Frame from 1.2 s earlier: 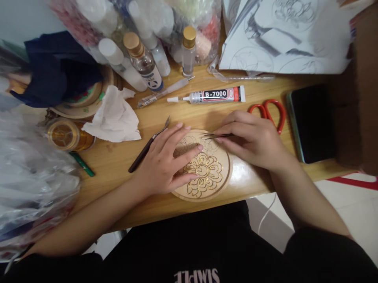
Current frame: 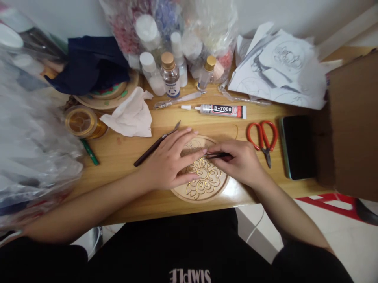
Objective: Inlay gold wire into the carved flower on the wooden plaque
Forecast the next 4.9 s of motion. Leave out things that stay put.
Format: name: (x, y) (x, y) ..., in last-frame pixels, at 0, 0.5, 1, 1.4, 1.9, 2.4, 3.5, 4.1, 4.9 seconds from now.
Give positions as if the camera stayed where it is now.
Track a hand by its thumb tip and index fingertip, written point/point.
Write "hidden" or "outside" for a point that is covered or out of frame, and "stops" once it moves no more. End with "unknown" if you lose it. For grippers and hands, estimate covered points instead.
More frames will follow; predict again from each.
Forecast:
black tweezers: (219, 155) (217, 157) (214, 160) (221, 157) (222, 149) (225, 149) (218, 153) stops
right hand: (211, 156)/(204, 152) (212, 155)/(207, 155) (212, 156)/(208, 156) (215, 157)/(209, 155) (215, 155)/(212, 147) (218, 153)/(214, 144) (217, 154)/(215, 152) stops

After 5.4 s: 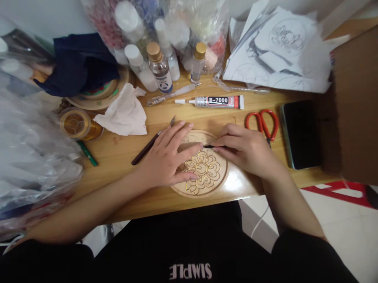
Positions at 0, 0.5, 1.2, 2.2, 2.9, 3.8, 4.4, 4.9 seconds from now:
black tweezers: (215, 146) (215, 147) (214, 147) (214, 147) (213, 146) (218, 145) (226, 143) (215, 147)
left hand: (199, 179)/(202, 146) (199, 178)/(203, 144) (199, 173)/(200, 143) (197, 170)/(200, 140) (197, 170)/(201, 145) (184, 149)/(186, 141) (195, 166)/(196, 146) (195, 168)/(195, 143)

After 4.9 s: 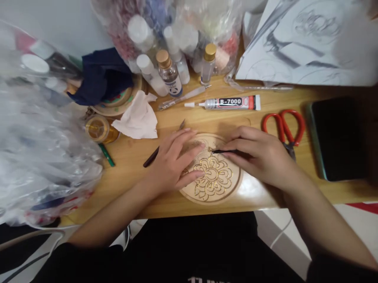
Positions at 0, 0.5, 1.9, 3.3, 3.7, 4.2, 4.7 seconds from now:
black tweezers: (226, 152) (222, 150) (222, 150) (223, 150) (223, 151) (224, 152) (243, 143)
left hand: (204, 174)/(204, 147) (204, 174)/(207, 148) (203, 169)/(207, 139) (210, 179)/(210, 149) (206, 175)/(207, 143) (196, 156)/(196, 158) (198, 159)/(198, 162)
right hand: (225, 152)/(220, 151) (226, 153)/(223, 152) (227, 150)/(222, 151) (227, 149)/(223, 151) (226, 151)/(222, 152) (225, 152)/(221, 152) (228, 147)/(226, 145)

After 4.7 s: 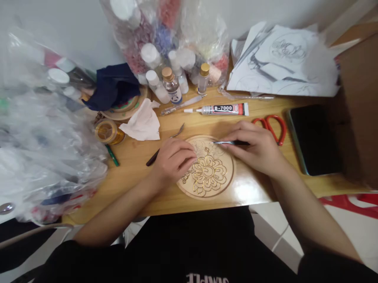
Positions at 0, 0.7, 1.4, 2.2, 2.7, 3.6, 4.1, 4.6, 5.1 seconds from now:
black tweezers: (234, 142) (235, 137) (273, 158) (242, 118) (233, 132) (223, 149) (221, 151) (221, 150) (224, 144)
left hand: (196, 157)/(196, 159) (181, 202)/(185, 186) (200, 209)/(200, 210) (222, 205)/(213, 172) (221, 202)/(213, 170) (221, 202)/(213, 167) stops
right hand: (221, 146)/(220, 145) (226, 141)/(226, 138) (270, 134)/(270, 127) (228, 115)/(220, 123) (215, 137)/(209, 134) (209, 153)/(207, 150) (209, 153)/(205, 151) (209, 154)/(204, 151) (209, 151)/(208, 149)

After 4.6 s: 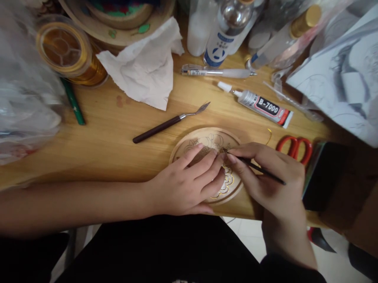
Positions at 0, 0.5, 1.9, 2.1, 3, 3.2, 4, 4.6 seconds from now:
black tweezers: (255, 167) (263, 160) (254, 168) (257, 164) (272, 155) (263, 156) (254, 169) (256, 166)
right hand: (230, 161)/(229, 157) (232, 158)/(235, 156) (230, 161)/(230, 159) (230, 158)/(232, 156) (238, 152)/(242, 149) (231, 155)/(235, 152) (229, 161)/(227, 161) (229, 160)/(230, 147)

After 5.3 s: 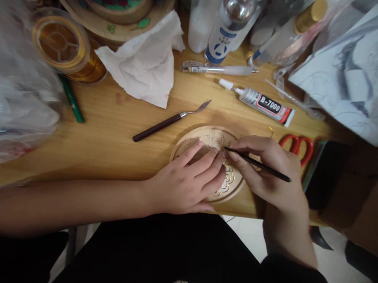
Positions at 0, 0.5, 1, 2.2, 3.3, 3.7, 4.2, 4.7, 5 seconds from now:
black tweezers: (258, 164) (270, 154) (262, 159) (262, 155) (256, 167) (255, 168) (268, 155) (260, 160) (256, 166)
right hand: (231, 158)/(229, 148) (237, 154)/(245, 143) (233, 155)/(236, 145) (232, 155)/(242, 148) (231, 159)/(234, 159) (231, 161)/(231, 161) (236, 154)/(249, 152) (231, 158)/(240, 154) (231, 159)/(234, 159)

